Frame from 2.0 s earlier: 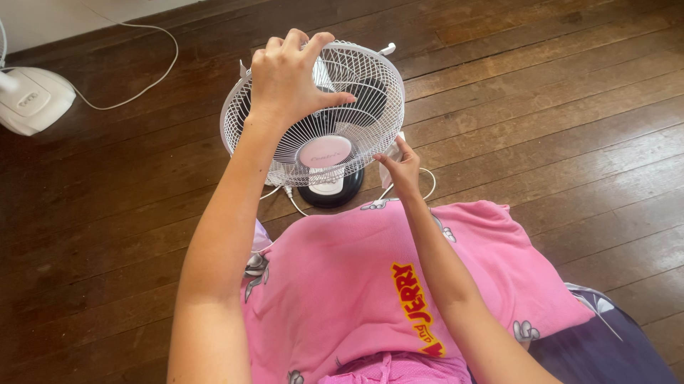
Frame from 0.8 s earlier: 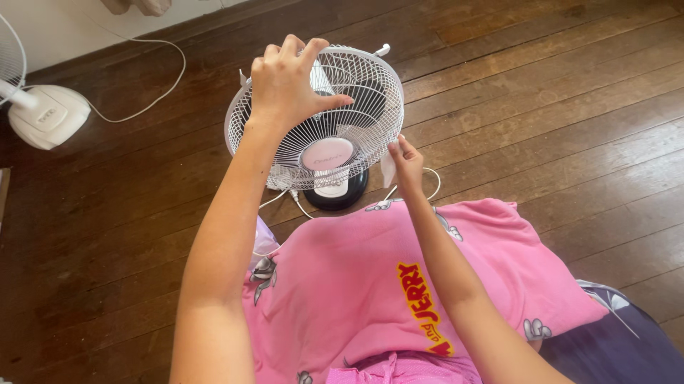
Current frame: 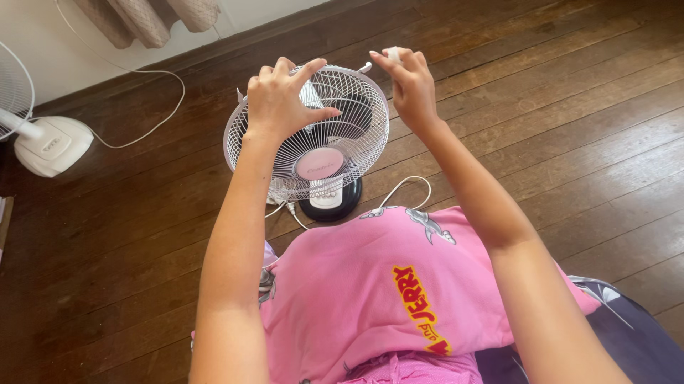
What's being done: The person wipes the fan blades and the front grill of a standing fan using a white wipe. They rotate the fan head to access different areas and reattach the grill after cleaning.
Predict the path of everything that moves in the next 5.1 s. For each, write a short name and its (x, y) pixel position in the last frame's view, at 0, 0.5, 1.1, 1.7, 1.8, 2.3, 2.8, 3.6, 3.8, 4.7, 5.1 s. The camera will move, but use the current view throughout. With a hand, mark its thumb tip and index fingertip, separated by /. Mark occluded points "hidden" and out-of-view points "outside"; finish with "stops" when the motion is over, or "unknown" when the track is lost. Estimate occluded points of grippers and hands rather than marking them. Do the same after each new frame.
white wipe: (393, 57) (402, 72) (384, 78) (382, 92) (383, 101) (380, 102) (377, 72) (367, 80) stops
left hand: (338, 118)/(321, 60) (338, 120)/(320, 63) (337, 122)/(319, 64) (336, 119)/(317, 64) (335, 120)/(317, 65) (334, 106)/(308, 48) (237, 67)/(251, 71) (269, 108)/(252, 79) (296, 131)/(249, 82) (293, 131)/(251, 77) (293, 128)/(253, 75)
right hand: (391, 71)/(374, 53) (367, 74)/(366, 64) (371, 83)/(368, 76) (355, 131)/(364, 75) (355, 133)/(364, 77) (357, 130)/(365, 77) (366, 75)/(366, 44) (298, 102)/(285, 70) (304, 121)/(286, 72) stops

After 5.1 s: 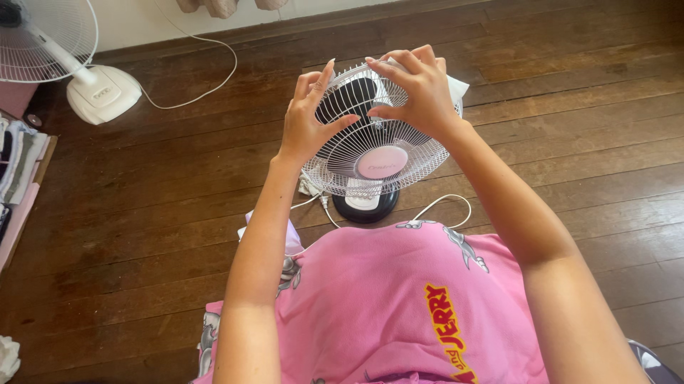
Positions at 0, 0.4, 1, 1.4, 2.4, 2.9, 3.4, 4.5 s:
white wipe: (455, 91) (455, 91) (459, 91) (459, 87) (457, 91) (460, 92) (456, 91) (417, 85)
left hand: (361, 123)/(333, 61) (313, 74)/(331, 68) (334, 72)/(332, 82) (336, 73)/(332, 77) (345, 80)/(336, 75) (343, 77)/(353, 88) (340, 77)/(349, 83) (367, 60)/(362, 49)
right hand: (370, 117)/(368, 63) (370, 119)/(367, 67) (375, 122)/(371, 69) (376, 122)/(371, 68) (372, 122)/(368, 71) (371, 118)/(368, 68) (367, 117)/(364, 69) (410, 81)/(412, 76)

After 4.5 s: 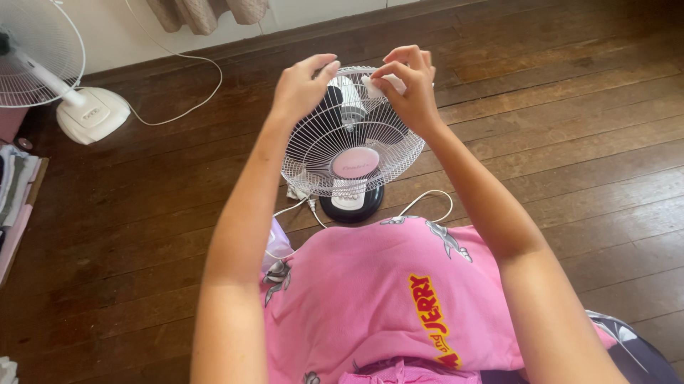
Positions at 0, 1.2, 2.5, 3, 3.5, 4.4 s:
small desk fan with white grill and pink hub: (353, 144) (349, 144) (348, 140) (341, 136) stops
white wipe: (383, 85) (445, 110) (439, 115) (354, 137) (371, 148) (338, 158)
left hand: (335, 65)/(331, 56) (304, 83)/(307, 67) (262, 117)/(249, 108) (346, 63)/(333, 56) stops
right hand: (376, 82)/(378, 77) (453, 104)/(457, 82) (442, 101)/(441, 95) (362, 141)/(359, 116) (377, 157)/(361, 141) (351, 172)/(337, 154)

